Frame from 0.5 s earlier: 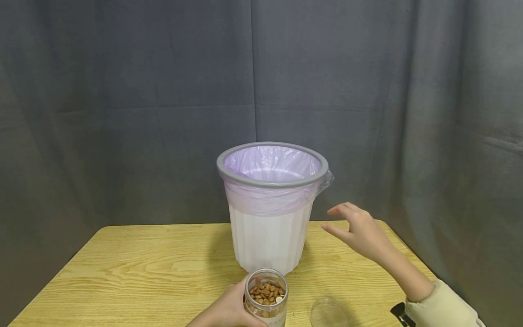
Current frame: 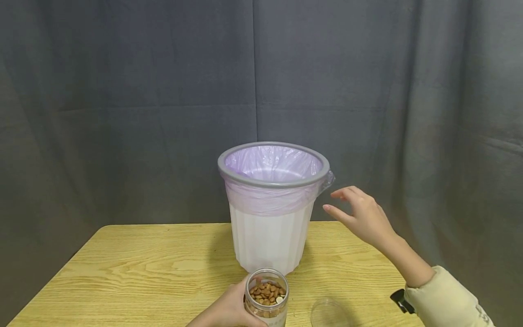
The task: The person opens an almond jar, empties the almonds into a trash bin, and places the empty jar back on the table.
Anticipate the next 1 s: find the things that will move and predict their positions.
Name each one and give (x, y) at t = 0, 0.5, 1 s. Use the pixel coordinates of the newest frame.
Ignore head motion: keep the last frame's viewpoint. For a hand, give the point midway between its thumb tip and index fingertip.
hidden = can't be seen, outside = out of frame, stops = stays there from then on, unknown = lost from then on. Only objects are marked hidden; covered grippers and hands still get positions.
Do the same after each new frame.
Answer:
right hand: (325, 201) (324, 188) (324, 176)

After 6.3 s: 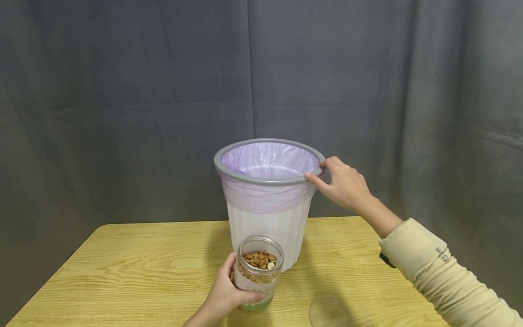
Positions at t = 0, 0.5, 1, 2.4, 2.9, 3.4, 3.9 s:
clear jar of almonds: (257, 274) (253, 266) (247, 254) (245, 229) (244, 222) (243, 215) (241, 208)
left hand: (258, 265) (255, 258) (248, 247) (247, 225) (246, 218) (246, 212) (242, 205)

